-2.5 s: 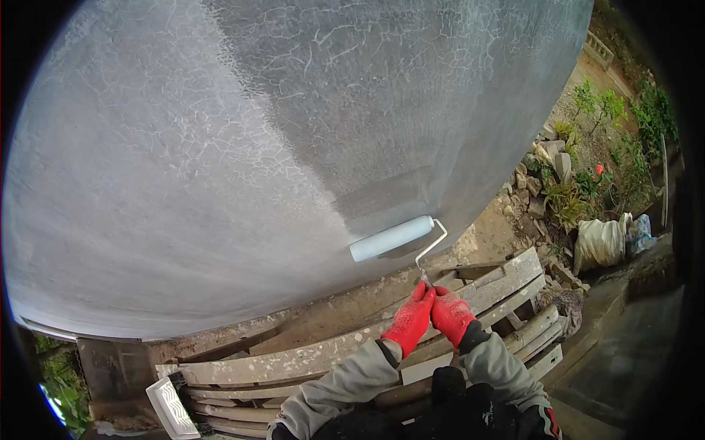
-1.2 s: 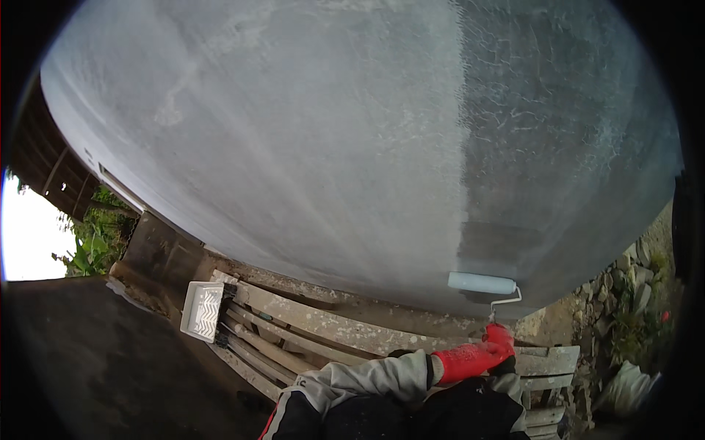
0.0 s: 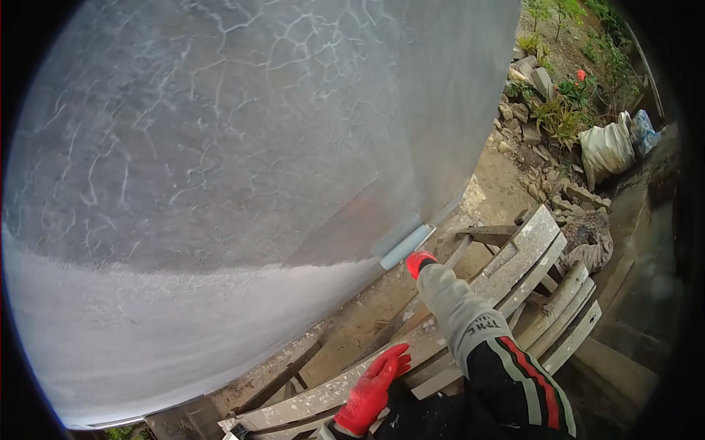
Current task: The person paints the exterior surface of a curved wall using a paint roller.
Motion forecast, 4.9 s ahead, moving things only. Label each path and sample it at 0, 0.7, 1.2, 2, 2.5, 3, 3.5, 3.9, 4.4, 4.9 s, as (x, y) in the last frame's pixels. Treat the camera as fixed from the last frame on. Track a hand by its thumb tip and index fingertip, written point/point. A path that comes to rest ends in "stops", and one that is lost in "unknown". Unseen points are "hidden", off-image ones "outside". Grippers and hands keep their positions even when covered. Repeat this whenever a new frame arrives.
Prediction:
paint roller with light blue sleeve: (407, 246) (421, 246) (420, 244) (402, 234) hidden hidden hidden hidden hidden hidden
left hand: (392, 359)/(402, 347) (371, 352)/(384, 344) (363, 353)/(373, 347) (397, 297)/(411, 299) unknown

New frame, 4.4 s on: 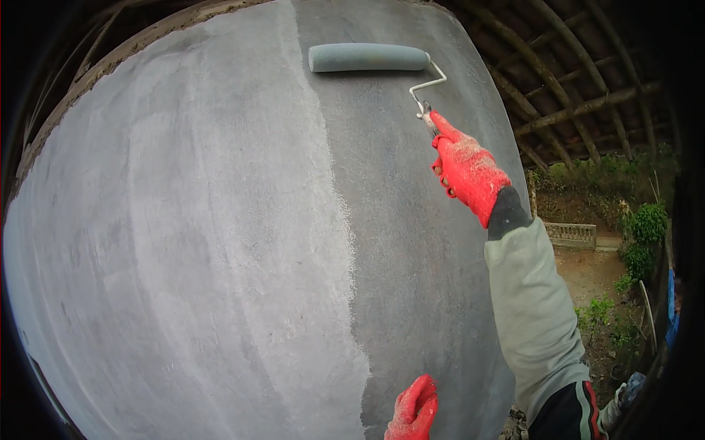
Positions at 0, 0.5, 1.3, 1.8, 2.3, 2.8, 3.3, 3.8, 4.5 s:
paint roller with light blue sleeve: (369, 58) (358, 32) (423, 172) (431, 302) (453, 176) (449, 337) (458, 240) (486, 219) (495, 256)
left hand: (433, 402)/(424, 379) (419, 406)/(414, 383) (454, 328)/(439, 314) (472, 388)/(455, 373) (477, 341)/(466, 325) (489, 416)/(482, 408) (494, 419)/(493, 394) outside/(492, 421) outside/(468, 429)
right hand: (437, 140)/(429, 136) (415, 78)/(412, 74) (448, 316)/(456, 287) (462, 400)/(471, 373) (477, 310)/(472, 300) (469, 423)/(474, 408) (488, 351)/(483, 348) (500, 336)/(489, 338) (518, 354)/(513, 360)

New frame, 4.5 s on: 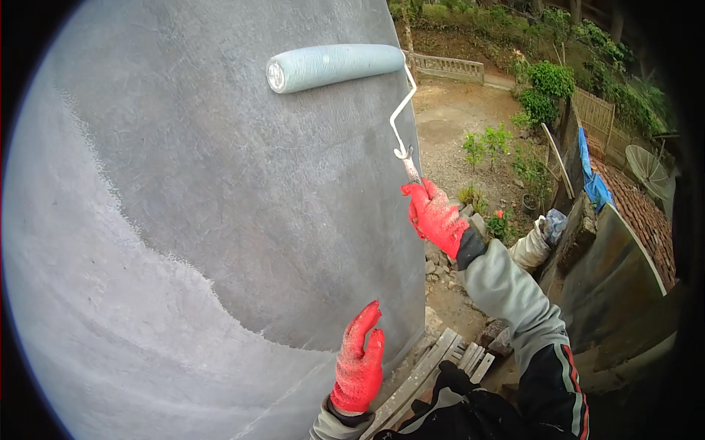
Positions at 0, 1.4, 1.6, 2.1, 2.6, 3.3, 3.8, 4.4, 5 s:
paint roller with light blue sleeve: (338, 65) (367, 53) (364, 40) hidden (362, 39) outside hidden outside hidden
left hand: (377, 335)/(372, 308) (461, 199)/(446, 161) (460, 196)/(444, 158) (442, 126)/(423, 100) (437, 94)/(433, 98) (449, 104)/(423, 81) (437, 117)/(409, 80) (483, 151)/(460, 109) (478, 149)/(473, 121)
right hand: (408, 190)/(405, 198) (419, 155)/(413, 154) (417, 146)/(410, 147) outside (447, 139)/(443, 145) outside unknown

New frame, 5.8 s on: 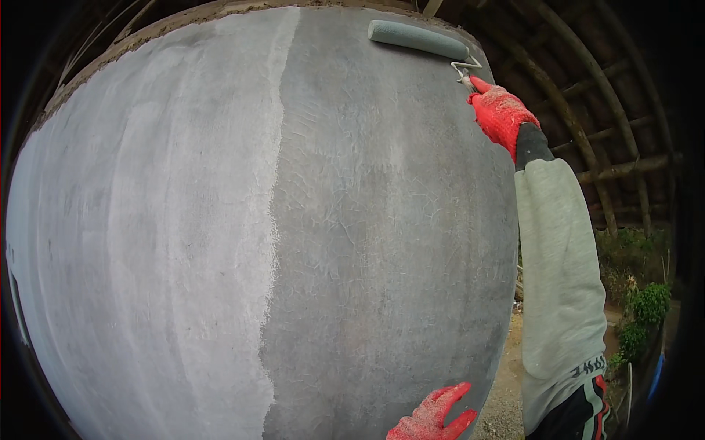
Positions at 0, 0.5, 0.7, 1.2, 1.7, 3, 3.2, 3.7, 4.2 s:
paint roller with light blue sleeve: (420, 40) (415, 30) (427, 104) (439, 336) (373, 62) (354, 297) (355, 248) outside (329, 415)
left hand: (471, 417)/(464, 385) (461, 410)/(457, 376) (456, 422)/(451, 393) outside/(467, 421) (451, 426)/(446, 390) outside outside outside outside
right hand: (469, 95)/(466, 80) (455, 97)/(456, 79) (468, 232)/(476, 195) (453, 434)/(460, 414) (440, 166)/(439, 133) (375, 438)/(376, 421) (362, 399)/(353, 405) outside outside

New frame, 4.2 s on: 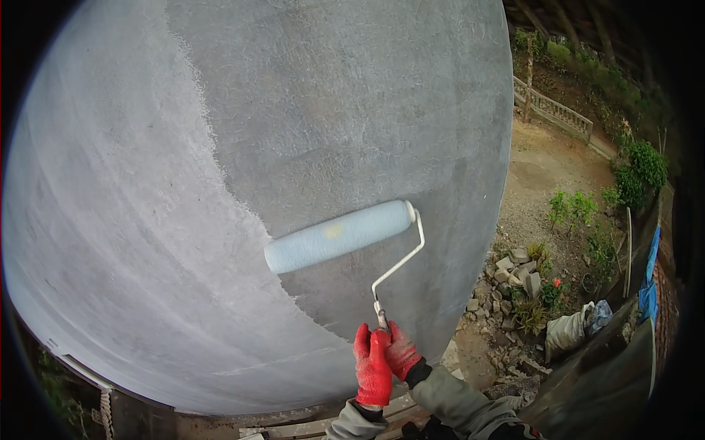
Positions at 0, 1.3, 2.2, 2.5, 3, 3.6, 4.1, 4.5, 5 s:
paint roller with light blue sleeve: (339, 235) (365, 138) (292, 48) (362, 250) (400, 84) (401, 231) (427, 199) (466, 83) (455, 232)
left hand: (375, 338)/(365, 328) (393, 337)/(372, 317) (399, 335)/(381, 310) (391, 357)/(373, 336) (395, 346)/(373, 323) (442, 332)/(429, 310) (459, 323)/(450, 296) (482, 302)/(479, 269) (493, 324)/(487, 297)
right hand: (377, 331)/(377, 330) (396, 278)/(388, 291) (377, 217)/(377, 229) (392, 338)/(389, 342) (404, 243)/(390, 256) (424, 320)/(412, 312) (439, 299)/(428, 298) (474, 218)/(458, 229) (476, 304)/(471, 308)

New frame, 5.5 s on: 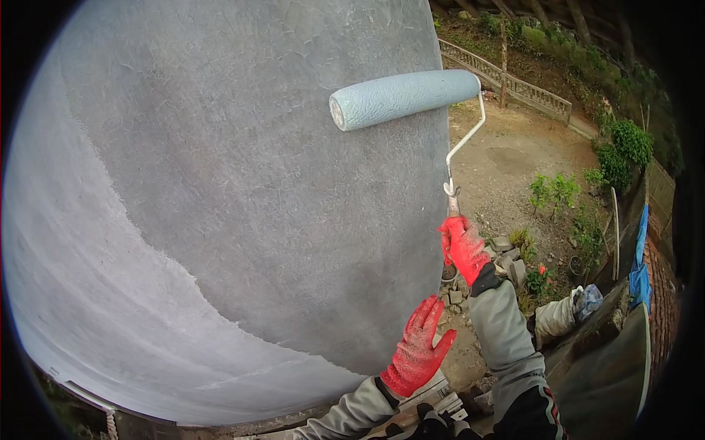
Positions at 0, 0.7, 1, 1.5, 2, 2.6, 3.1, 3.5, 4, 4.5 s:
paint roller with light blue sleeve: (405, 98) (414, 219) (407, 157) (416, 253) (362, 239) (287, 192) (329, 276) (295, 210) (296, 277) (302, 295)
left hand: (451, 333)/(441, 303) (462, 339)/(452, 311) (463, 333)/(452, 306) (448, 334)/(432, 312) (406, 334)/(380, 319) (367, 339)/(353, 321) (333, 369)/(324, 354) (325, 369)/(318, 352) (338, 366)/(327, 353) (341, 372)/(337, 367)
right hand: (449, 224)/(442, 238) (453, 294)/(449, 298) (453, 256)/(451, 258) (461, 315)/(464, 309) (407, 311)/(408, 304) (356, 297)/(356, 294) (364, 352)/(364, 352) (332, 315)/(332, 320) (334, 357)/(336, 362) (345, 362)/(343, 370)

